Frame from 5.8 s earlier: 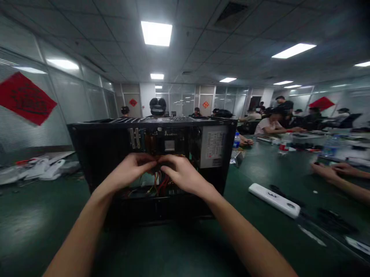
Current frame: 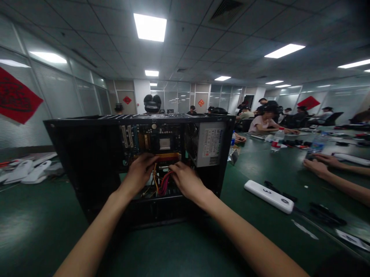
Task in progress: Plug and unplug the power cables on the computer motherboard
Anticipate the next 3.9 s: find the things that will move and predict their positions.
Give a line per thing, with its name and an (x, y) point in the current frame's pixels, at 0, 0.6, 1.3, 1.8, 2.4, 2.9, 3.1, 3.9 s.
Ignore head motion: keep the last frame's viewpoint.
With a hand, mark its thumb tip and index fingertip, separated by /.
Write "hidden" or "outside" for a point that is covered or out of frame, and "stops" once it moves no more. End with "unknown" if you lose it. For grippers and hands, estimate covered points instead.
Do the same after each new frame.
left hand: (154, 164)/(160, 157) (160, 172)/(164, 171) (160, 171)/(162, 172) (162, 171)/(163, 173) (162, 172)/(159, 176) stops

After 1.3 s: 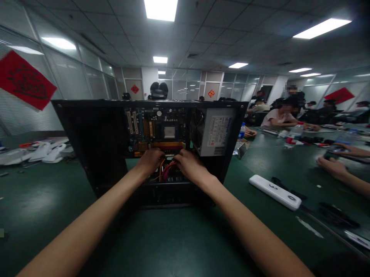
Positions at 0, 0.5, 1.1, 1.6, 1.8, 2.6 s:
right hand: (178, 161)/(175, 163) (172, 159)/(170, 159) (173, 157)/(170, 157) (177, 158)/(174, 158) stops

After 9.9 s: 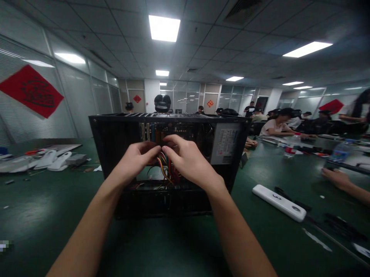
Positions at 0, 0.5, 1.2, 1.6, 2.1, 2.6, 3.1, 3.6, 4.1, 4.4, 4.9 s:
multicolored power cable bundle with black connector: (164, 156) (173, 154) (173, 158) (170, 160) (167, 163) (168, 164) (169, 165) (169, 165) (171, 165) (178, 176) (183, 171)
left hand: (165, 149)/(164, 151) (168, 156)/(167, 144) (171, 163)/(170, 141) (170, 170)/(170, 143) (168, 173)/(168, 147) (171, 175)/(170, 147) (173, 176)/(172, 149) (170, 174)/(172, 151) (166, 174)/(167, 150) (171, 174)/(174, 154) (173, 164)/(177, 156)
right hand: (165, 149)/(162, 142) (173, 147)/(170, 136) (170, 160)/(162, 140) (169, 164)/(161, 136) (168, 168)/(159, 135) (171, 169)/(155, 139) (168, 171)/(158, 138) (170, 171)/(161, 142) (178, 157)/(166, 138) (174, 171)/(163, 166) (178, 162)/(172, 158)

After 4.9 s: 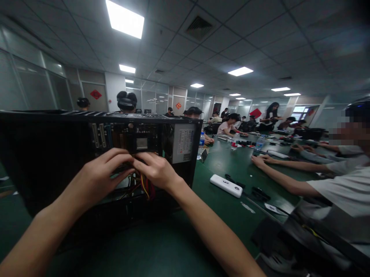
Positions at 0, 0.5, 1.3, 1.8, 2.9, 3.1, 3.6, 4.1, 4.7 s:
left hand: (130, 171)/(134, 161) (129, 171)/(133, 168) (136, 171)/(137, 170) (136, 172)/(137, 171) (136, 172)/(138, 172) (136, 172)/(138, 171) (140, 173)/(134, 177) stops
right hand: (137, 167)/(130, 164) (141, 167)/(132, 165) (152, 170)/(150, 167) (151, 173)/(149, 169) (146, 170)/(143, 170) (147, 170)/(144, 169) (148, 170)/(147, 169) (151, 169)/(147, 170) (151, 169)/(146, 169)

